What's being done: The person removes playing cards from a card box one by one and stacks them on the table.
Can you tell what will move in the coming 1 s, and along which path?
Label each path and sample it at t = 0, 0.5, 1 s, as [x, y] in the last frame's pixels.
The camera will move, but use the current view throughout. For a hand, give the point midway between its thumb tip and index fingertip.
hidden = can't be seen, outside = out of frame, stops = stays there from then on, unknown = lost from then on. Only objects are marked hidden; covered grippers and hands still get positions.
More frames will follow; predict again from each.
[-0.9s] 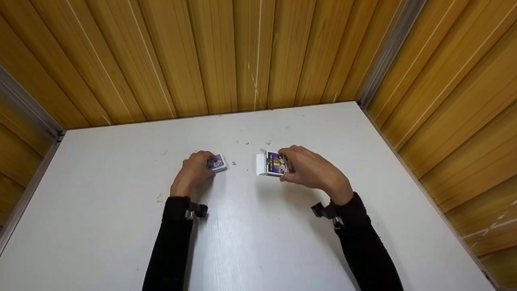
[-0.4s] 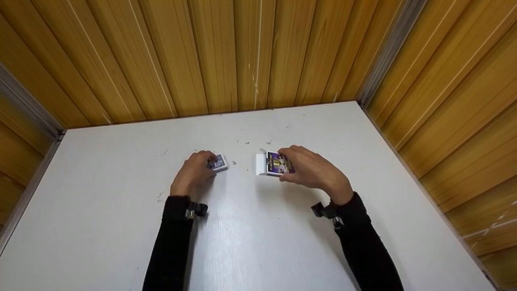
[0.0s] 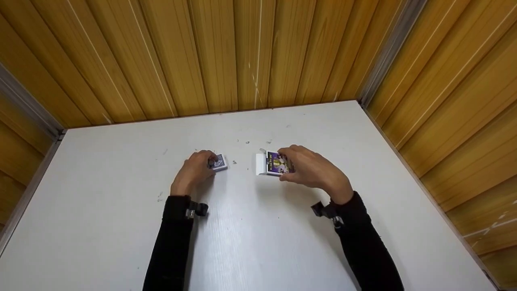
left hand: [219, 168] [219, 169] [239, 154]

